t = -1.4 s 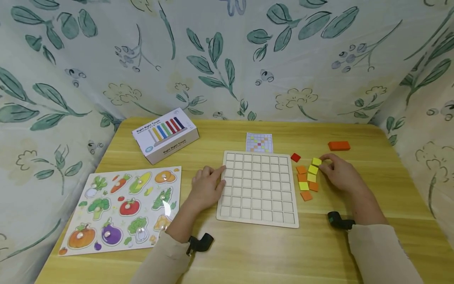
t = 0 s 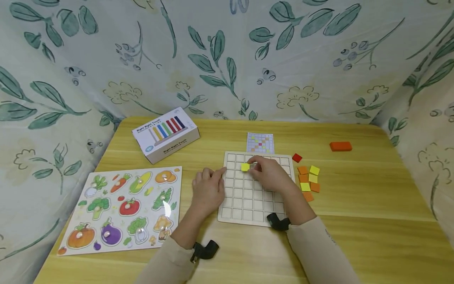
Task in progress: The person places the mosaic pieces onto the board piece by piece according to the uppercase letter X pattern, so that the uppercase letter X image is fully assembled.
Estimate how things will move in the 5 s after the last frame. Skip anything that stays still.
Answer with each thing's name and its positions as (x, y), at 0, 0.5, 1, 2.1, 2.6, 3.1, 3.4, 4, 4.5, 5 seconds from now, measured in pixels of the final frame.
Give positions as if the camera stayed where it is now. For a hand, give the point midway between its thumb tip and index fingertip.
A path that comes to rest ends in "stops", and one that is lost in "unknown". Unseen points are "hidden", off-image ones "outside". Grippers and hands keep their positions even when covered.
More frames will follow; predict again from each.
orange square tile: (303, 170) (303, 170) (303, 170) (303, 170) (303, 170) (303, 169) (303, 166) (305, 165) (301, 159) (280, 164)
right hand: (252, 168) (246, 167) (246, 165) (271, 161) (306, 160) (311, 169) (312, 166) (312, 167) (307, 161) (287, 167)

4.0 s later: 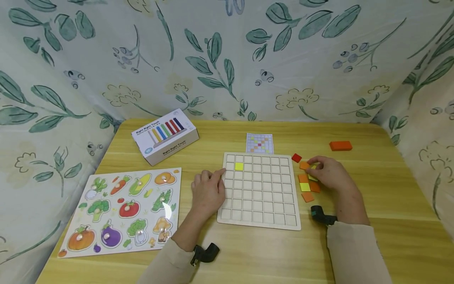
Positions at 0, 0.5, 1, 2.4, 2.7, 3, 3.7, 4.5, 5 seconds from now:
orange square tile: (304, 166) (300, 160) (279, 166) (275, 169) stops
yellow square tile: (314, 166) (314, 166) (314, 166) (314, 166) (314, 167) (314, 167) (315, 167) (308, 163) (279, 165)
right hand: (311, 168) (306, 163) (285, 168) (282, 170) (293, 163) (309, 161) (323, 168) (316, 166) (287, 168)

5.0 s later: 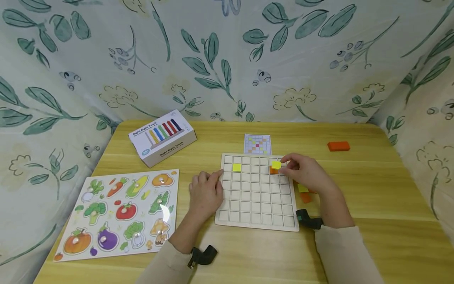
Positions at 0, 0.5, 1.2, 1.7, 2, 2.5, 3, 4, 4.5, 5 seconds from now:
yellow square tile: (277, 165) (250, 173) (246, 177) stops
orange square tile: (313, 188) (313, 188) (313, 188) (313, 188) (313, 188) (313, 188) (313, 188) (313, 189) (313, 187) (293, 181)
right hand: (285, 168) (258, 176) (253, 180) (252, 179) (252, 179) (252, 180) (269, 172) (320, 191) (320, 190) (301, 185)

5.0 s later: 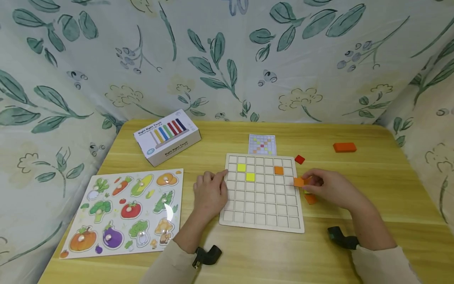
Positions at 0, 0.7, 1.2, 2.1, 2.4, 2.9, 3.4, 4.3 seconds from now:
orange square tile: (299, 182) (271, 179) stops
red square tile: (299, 159) (299, 159) (299, 159) (299, 159) (300, 159) (300, 160) (294, 162) (262, 189)
right hand: (306, 186) (279, 181) (277, 181) (307, 163) (308, 163) (307, 163) (302, 166) (271, 191)

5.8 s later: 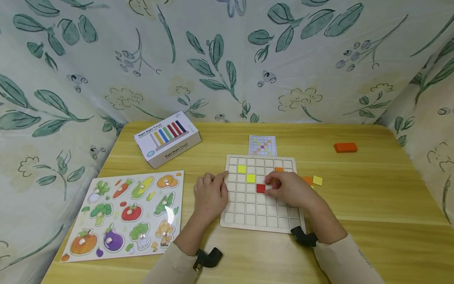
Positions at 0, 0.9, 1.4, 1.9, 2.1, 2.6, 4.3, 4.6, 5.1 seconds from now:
orange square tile: (308, 180) (307, 181) (307, 179) (307, 177) (306, 178) (298, 177) (251, 197) stops
right hand: (270, 190) (315, 181) (314, 179) (314, 180) (313, 180) (305, 181) (257, 200) (258, 200) (286, 188)

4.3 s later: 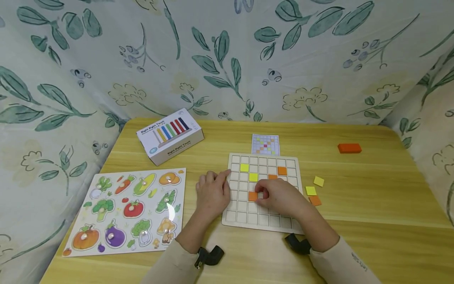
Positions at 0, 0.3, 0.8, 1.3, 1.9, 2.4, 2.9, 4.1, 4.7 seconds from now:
pale yellow square tile: (319, 181) (319, 181) (319, 181) (319, 181) (319, 181) (315, 178) (294, 187) (275, 199) (274, 198)
right hand: (260, 199) (260, 200) (289, 188) (322, 183) (327, 185) (323, 183) (302, 191) (282, 201) (315, 192)

